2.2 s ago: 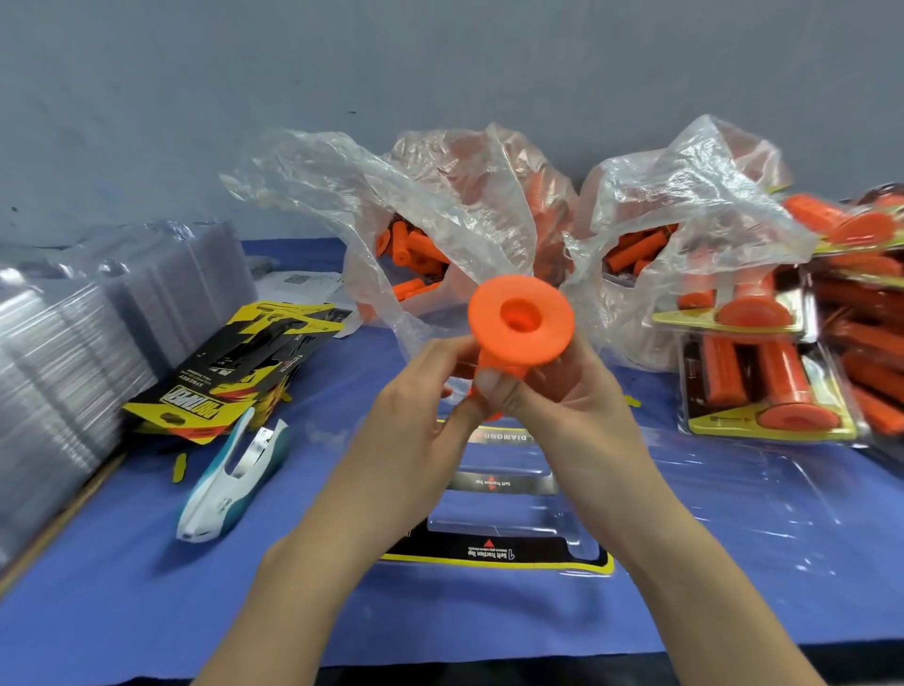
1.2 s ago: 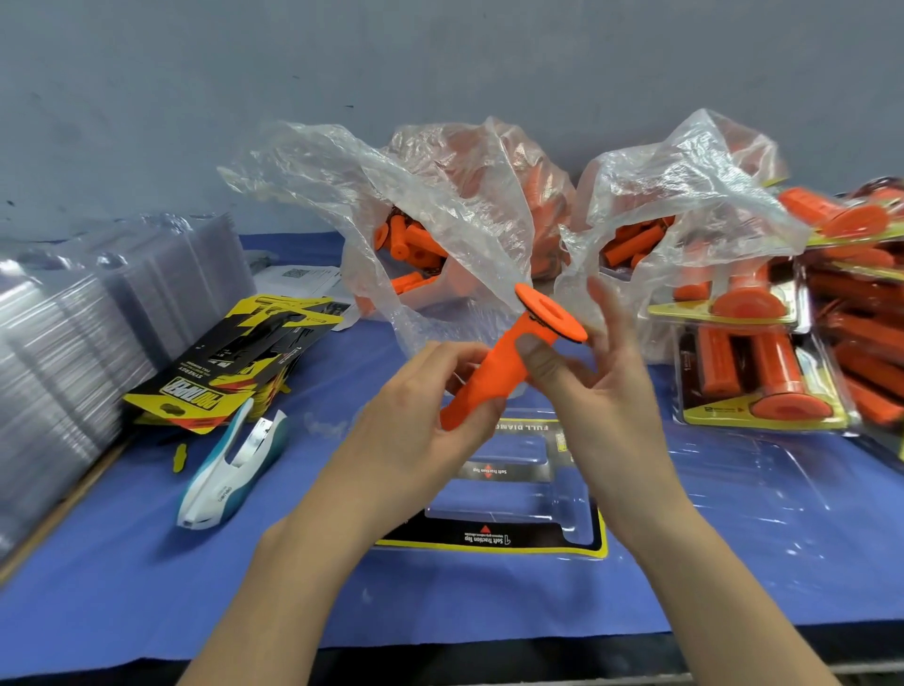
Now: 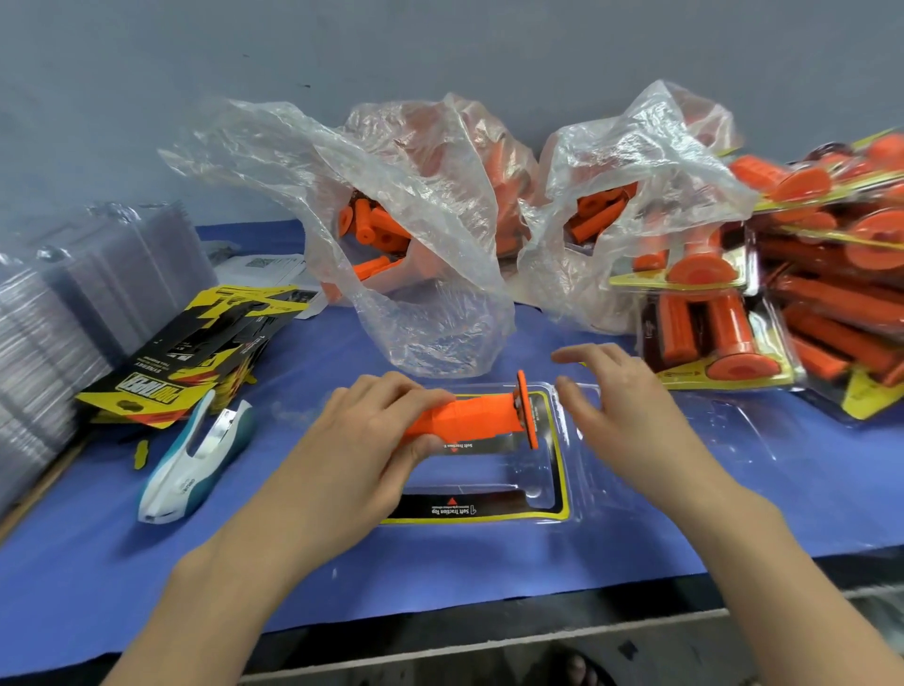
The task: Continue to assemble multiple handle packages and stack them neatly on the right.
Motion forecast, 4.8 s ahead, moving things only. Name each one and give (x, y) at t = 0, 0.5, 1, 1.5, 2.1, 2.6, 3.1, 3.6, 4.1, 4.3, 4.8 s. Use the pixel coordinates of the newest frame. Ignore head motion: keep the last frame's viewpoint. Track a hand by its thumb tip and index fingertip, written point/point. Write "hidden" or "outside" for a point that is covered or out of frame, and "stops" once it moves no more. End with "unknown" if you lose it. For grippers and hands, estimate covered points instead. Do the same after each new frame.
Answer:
orange rubber handle grip: (469, 419) (480, 454) (486, 468) (487, 474) (485, 476) (456, 476) (451, 476) (422, 470) (476, 478) stops
clear clamshell pack with black and yellow card: (452, 464) (462, 475) (455, 434) (455, 435) (453, 436) (438, 453) (436, 452) (432, 446) (442, 453) stops
left hand: (441, 440)/(452, 401) (451, 470)/(470, 440) (464, 483)/(479, 453) (470, 488)/(481, 455) (477, 492)/(487, 458) (568, 558)/(575, 525) (560, 534)/(561, 518) (560, 498)/(548, 497) (389, 313)/(408, 301) (393, 272)/(405, 257) (353, 276)/(345, 270)
right hand: (560, 381)/(553, 361) (534, 405)/(529, 373) (535, 406)/(528, 377) (536, 408)/(524, 388) (535, 407)/(523, 388) (535, 408)/(524, 388) (535, 406)/(524, 386) (532, 392)/(520, 371) (467, 299)/(452, 289) (446, 294)/(432, 286) (474, 273)/(457, 278)

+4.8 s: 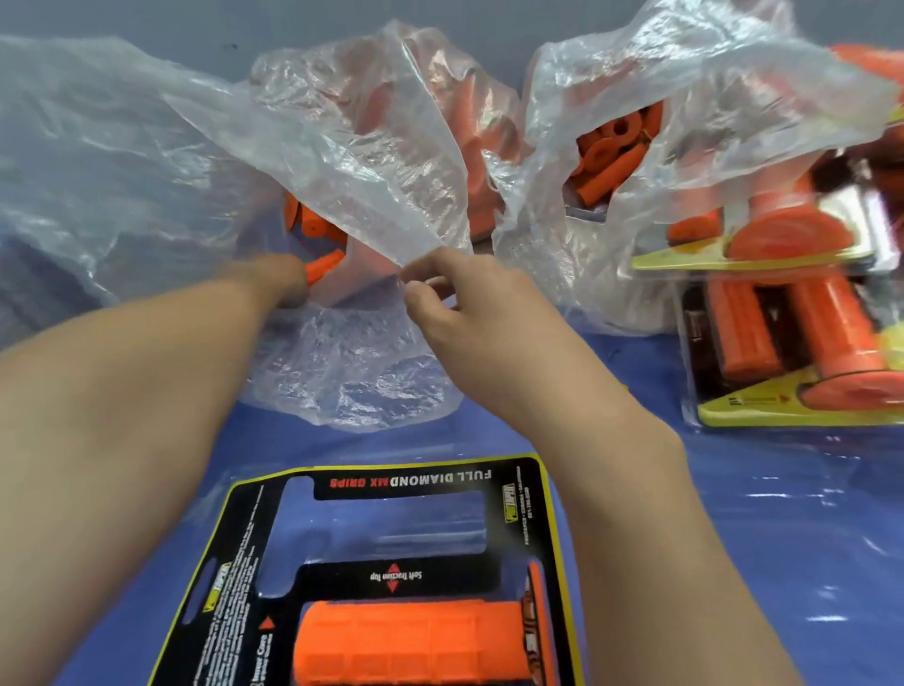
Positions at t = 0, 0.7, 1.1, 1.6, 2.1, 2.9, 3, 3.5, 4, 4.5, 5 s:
orange rubber handle grip: hidden (252, 233) (332, 355) (266, 383) (183, 378) (257, 367) (264, 369) (263, 384) (284, 483) (361, 510) (376, 522)
left hand: (297, 283)/(290, 275) (268, 245)/(210, 188) (346, 412)/(256, 315) (240, 404)/(200, 381) (39, 345)/(99, 368) (103, 371)/(178, 368) (112, 367)/(199, 372) (176, 372)/(206, 411) (204, 407)/(198, 476) (269, 437)/(257, 520) (287, 450)/(266, 516)
right hand: (416, 278)/(395, 287) (361, 325)/(367, 233) (359, 406)/(316, 349) (262, 416)/(265, 347) (218, 408)/(255, 327) (355, 307)/(358, 264) (363, 315)/(368, 262) (356, 338)/(357, 294) (459, 382)/(451, 368) (490, 408)/(501, 416) (478, 445)/(498, 460)

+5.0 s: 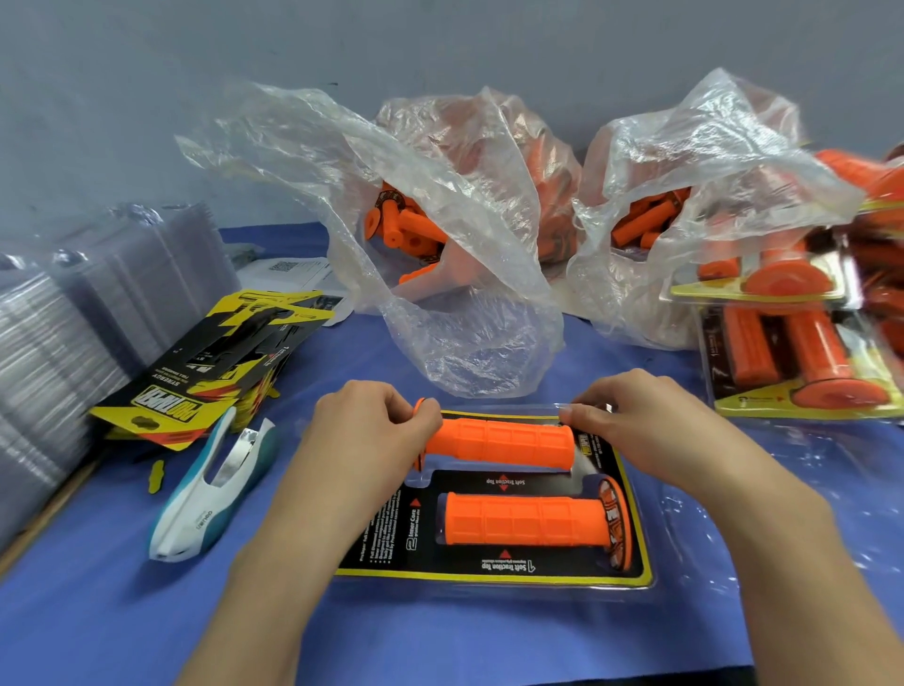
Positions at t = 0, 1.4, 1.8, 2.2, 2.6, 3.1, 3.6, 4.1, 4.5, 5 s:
orange rubber handle grip: (533, 521) (533, 521) (533, 521) (506, 496) (473, 508) (469, 510) (468, 512) (466, 512) (466, 513) (530, 507)
orange rubber handle grip: (494, 443) (498, 440) (498, 440) (469, 436) (454, 436) (452, 436) (451, 438) (450, 439) (450, 439) (497, 440)
clear clamshell pack with black and yellow card: (490, 484) (490, 466) (484, 464) (474, 462) (461, 474) (451, 475) (451, 474) (451, 477) (451, 478) (492, 470)
left hand: (429, 390)/(405, 438) (346, 366)/(343, 407) (380, 393)/(364, 408) (403, 411)/(365, 398) (404, 417)/(363, 394) (412, 424)/(441, 403) (380, 417)/(441, 392) (376, 418)/(433, 406) (343, 403)/(387, 403) (339, 443)/(337, 481)
right hand: (557, 406)/(567, 422) (566, 351)/(562, 366) (513, 384)/(504, 386) (468, 406)/(464, 382) (431, 439)/(435, 402) (433, 439)/(435, 394) (429, 439)/(431, 388) (431, 438)/(437, 387) (433, 440)/(439, 388) (540, 373)/(527, 336)

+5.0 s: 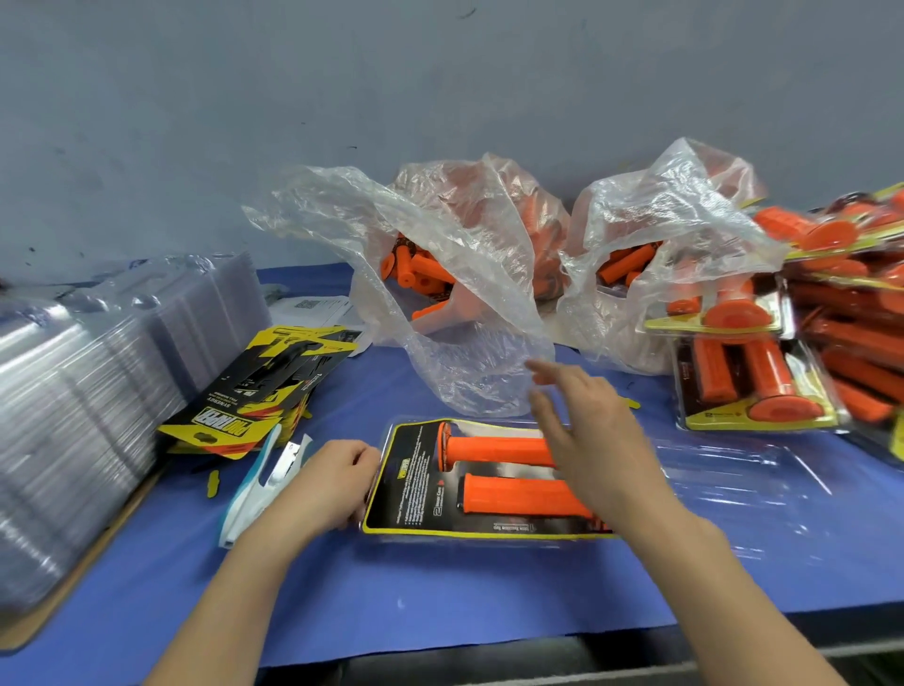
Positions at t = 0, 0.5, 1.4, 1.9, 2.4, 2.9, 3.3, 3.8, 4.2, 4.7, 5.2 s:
orange rubber handle grip: (528, 496) (477, 487) (445, 483) (480, 484) (523, 479) (526, 473) (536, 469) (536, 469) (537, 469) (551, 466) (567, 457)
orange rubber handle grip: (501, 450) (454, 443) (428, 440) (452, 441) (495, 438) (496, 436) (498, 435) (503, 434) (503, 432) (511, 433) (520, 431)
clear clamshell pack with black and yellow card: (497, 474) (447, 467) (432, 465) (450, 468) (486, 465) (484, 458) (485, 456) (491, 453) (489, 454) (502, 455) (519, 455)
left hand: (367, 453)/(366, 486) (324, 446)/(327, 472) (299, 450)/(304, 455) (330, 449)/(325, 478) (373, 457)/(373, 482) (391, 401)/(390, 424) (518, 502)/(521, 504) (520, 512)/(505, 506) (532, 508)/(520, 511) (522, 498)/(508, 509) (490, 510)/(473, 526)
right hand: (534, 390)/(524, 362) (549, 492)/(545, 548) (578, 555)/(599, 470) (571, 529)/(585, 436) (560, 519)/(548, 489) (602, 517)/(551, 489) (577, 512)/(556, 500) (593, 484)/(599, 497) (592, 482)/(600, 493) (619, 472)/(621, 481) (557, 506)/(547, 500)

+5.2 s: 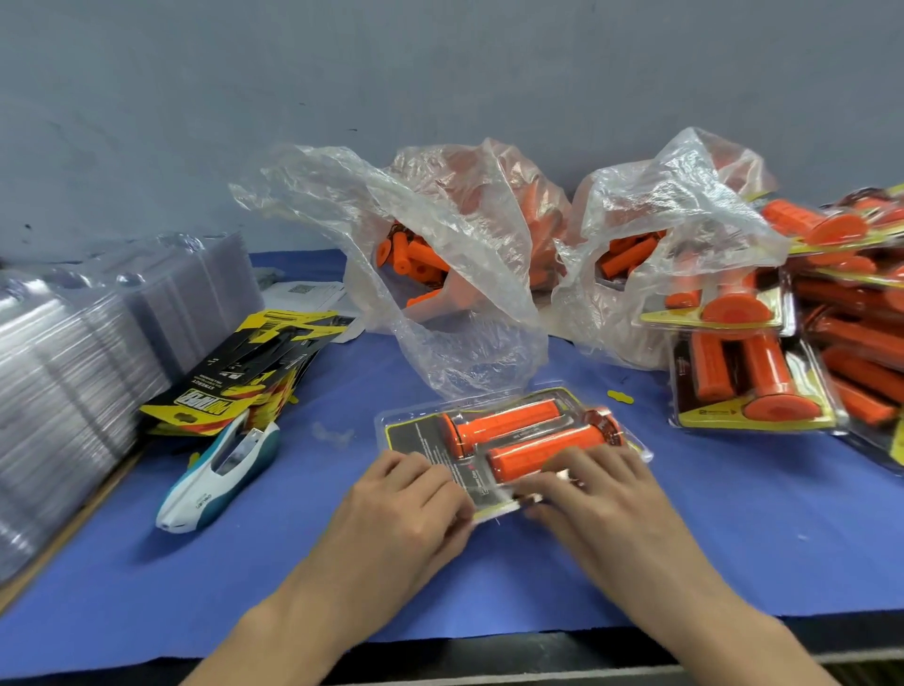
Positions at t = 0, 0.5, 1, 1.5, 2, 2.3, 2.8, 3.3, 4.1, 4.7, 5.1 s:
orange rubber handle grip: (551, 451) (554, 444) (525, 430) (517, 416) (461, 419) (452, 415) (469, 411) (478, 427) (474, 427) (457, 439) (454, 443)
orange rubber handle grip: (503, 423) (494, 431) (471, 438) (467, 436) (440, 462) (438, 454) (477, 452) (504, 466) (511, 465) (502, 472) (500, 479)
clear clamshell pack with black and yellow card: (501, 447) (507, 461) (494, 465) (496, 452) (471, 464) (471, 453) (497, 443) (525, 446) (520, 444) (508, 453) (507, 459)
left hand: (469, 503)/(450, 518) (451, 520)/(439, 532) (434, 526)/(415, 540) (447, 513)/(430, 541) (481, 539)/(475, 558) (500, 523)/(492, 538) (434, 472)/(422, 475) (480, 496)/(471, 500) (406, 435)/(405, 429) (399, 439)/(409, 452) (382, 436)/(389, 456)
right hand: (538, 500)/(529, 494) (553, 519)/(528, 516) (549, 506)/(546, 502) (487, 564)/(479, 550) (560, 519)/(540, 529) (510, 553)/(524, 554) (585, 525)/(598, 523) (564, 512)/(530, 505) (545, 483)/(547, 503) (547, 492)/(544, 502) (508, 515)/(502, 523)

